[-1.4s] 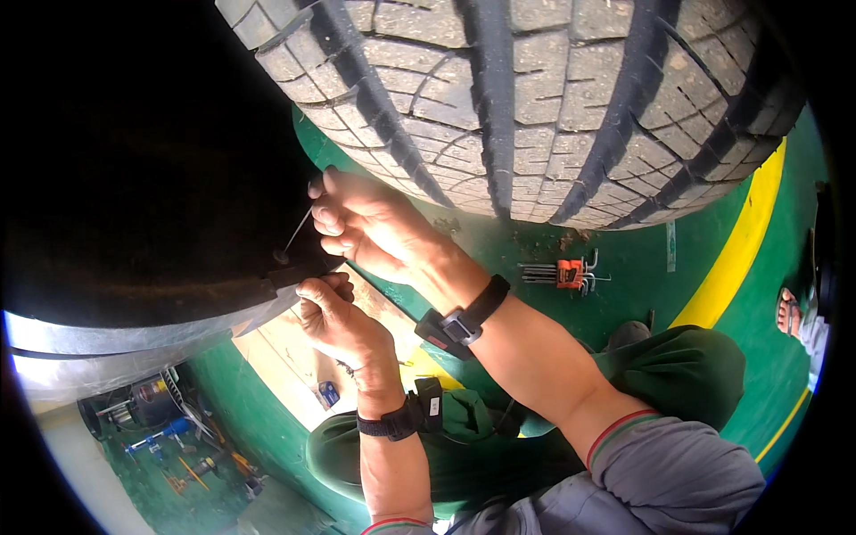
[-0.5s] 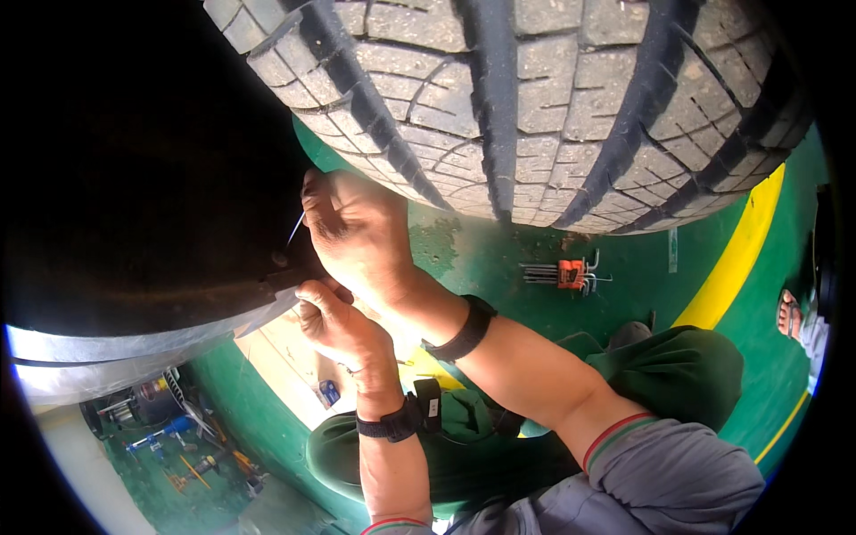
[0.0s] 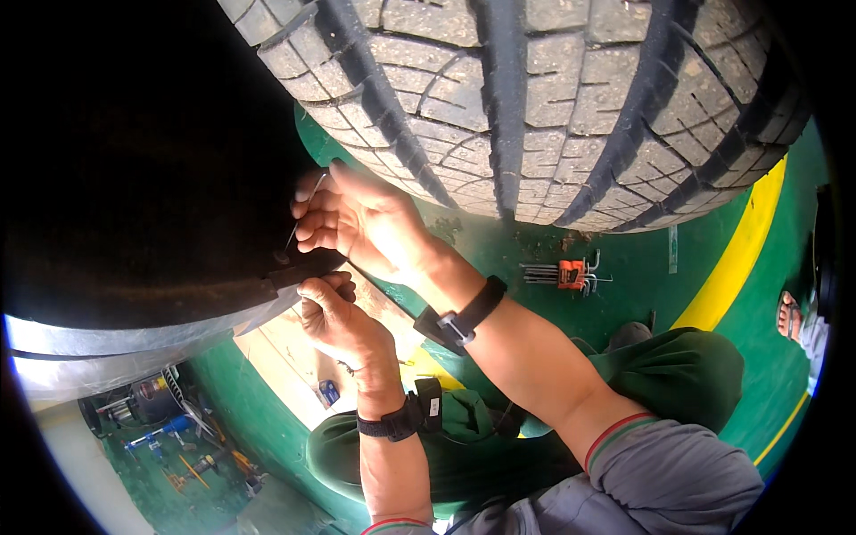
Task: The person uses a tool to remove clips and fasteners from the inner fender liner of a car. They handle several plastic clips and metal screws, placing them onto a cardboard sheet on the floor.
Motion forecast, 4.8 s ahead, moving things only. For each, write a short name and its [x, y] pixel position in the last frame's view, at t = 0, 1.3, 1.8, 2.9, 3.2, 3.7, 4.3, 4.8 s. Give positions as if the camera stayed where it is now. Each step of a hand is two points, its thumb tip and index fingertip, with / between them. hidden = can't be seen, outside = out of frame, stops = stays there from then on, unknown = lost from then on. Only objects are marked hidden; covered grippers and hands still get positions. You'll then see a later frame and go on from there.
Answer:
thin metal hex key: [306, 209] [324, 244] hidden hidden hidden hidden hidden hidden
right hand: [345, 160]/[303, 193] [330, 167]/[319, 198] [309, 246]/[310, 238] [312, 254]/[301, 236] [315, 249]/[302, 238] [310, 248]/[301, 240] [322, 244]/[301, 237] [300, 249]/[297, 239]

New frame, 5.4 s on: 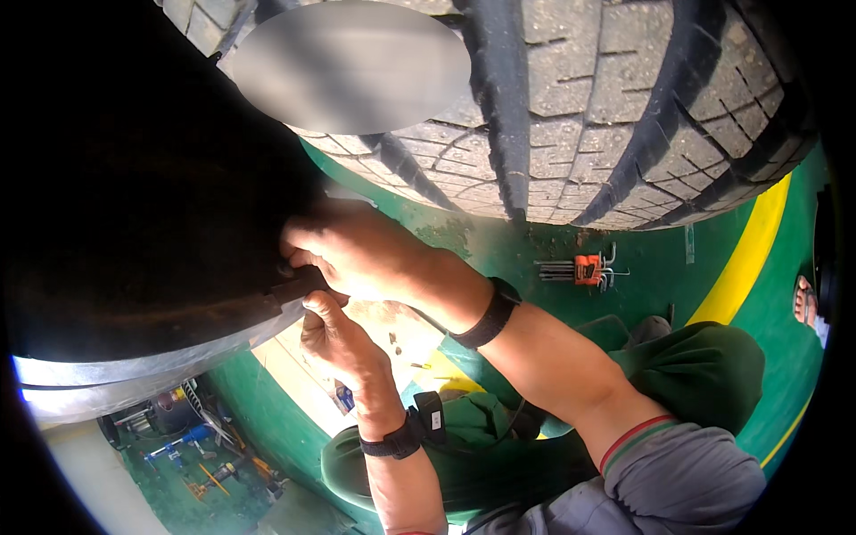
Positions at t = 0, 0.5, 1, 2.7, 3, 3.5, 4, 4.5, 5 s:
thin metal hex key: hidden hidden hidden [319, 307] [310, 299] [263, 215] [288, 180] [296, 229] [285, 199]
left hand: [307, 293]/[346, 295] [306, 293]/[345, 297] [303, 291]/[346, 293] [319, 288]/[335, 275] [316, 286]/[350, 287] stops
right hand: [297, 253]/[300, 253] [323, 259]/[307, 253] [320, 270]/[308, 250] [326, 285]/[302, 261] [318, 273]/[307, 260] [293, 248]/[306, 256] [314, 207]/[314, 211] [314, 222]/[326, 234] [316, 220]/[319, 218]

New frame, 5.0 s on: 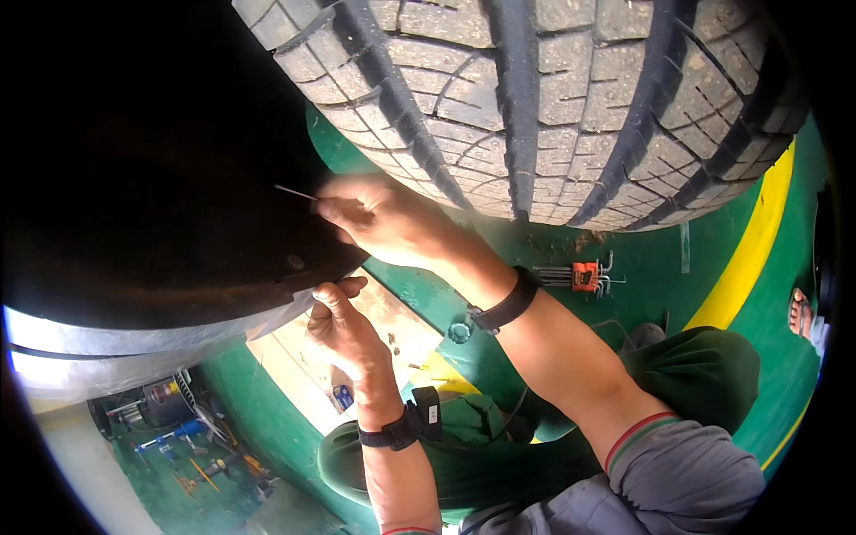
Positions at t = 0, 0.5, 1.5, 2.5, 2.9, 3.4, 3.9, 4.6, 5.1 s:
thin metal hex key: [300, 194] [319, 229] hidden hidden [347, 267] [341, 266] hidden hidden hidden
left hand: [319, 283]/[355, 283] [349, 274]/[371, 273] [373, 259]/[370, 252] [389, 268]/[391, 263] [361, 280]/[389, 317] [342, 277]/[362, 326] [290, 303]/[335, 329] [260, 314]/[299, 316] [283, 303]/[318, 311]
right hand: [329, 215]/[330, 214] [318, 232]/[312, 229] [310, 252]/[304, 249] [325, 246]/[315, 246] [329, 236]/[326, 238] [322, 233]/[317, 243] [324, 209]/[316, 207] [278, 327]/[299, 278] [297, 315]/[309, 278]

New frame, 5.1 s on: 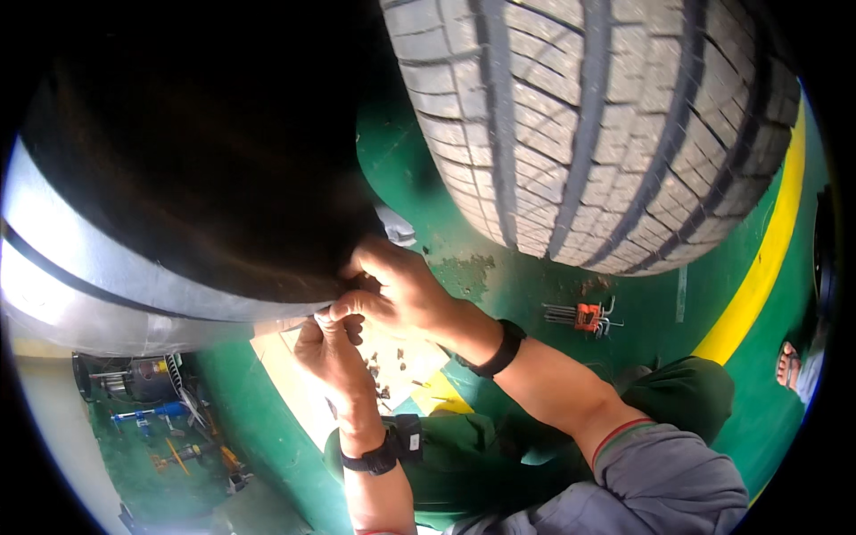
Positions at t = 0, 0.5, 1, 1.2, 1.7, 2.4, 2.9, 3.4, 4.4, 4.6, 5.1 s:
thin metal hex key: hidden [388, 288] [412, 320] [410, 294] [409, 275] [432, 297] hidden hidden [417, 345] [413, 339] [373, 292]
left hand: [325, 298]/[351, 311] [377, 299]/[391, 294] [399, 342]/[409, 343] [397, 319]/[406, 316] [395, 307]/[403, 306] [433, 318]/[439, 335] [433, 327]/[442, 340] [398, 341]/[404, 338] [405, 362]/[409, 367] [392, 363]/[400, 364] [356, 312]/[360, 310]
right hand: [335, 311]/[353, 280] [365, 260]/[375, 263] [376, 210]/[363, 227] [364, 221]/[368, 177] [388, 246]/[366, 238] [359, 220]/[345, 222] [367, 290]/[379, 261] [345, 298]/[366, 260] [400, 264]/[393, 264] [401, 267]/[395, 264] [391, 270]/[381, 261]

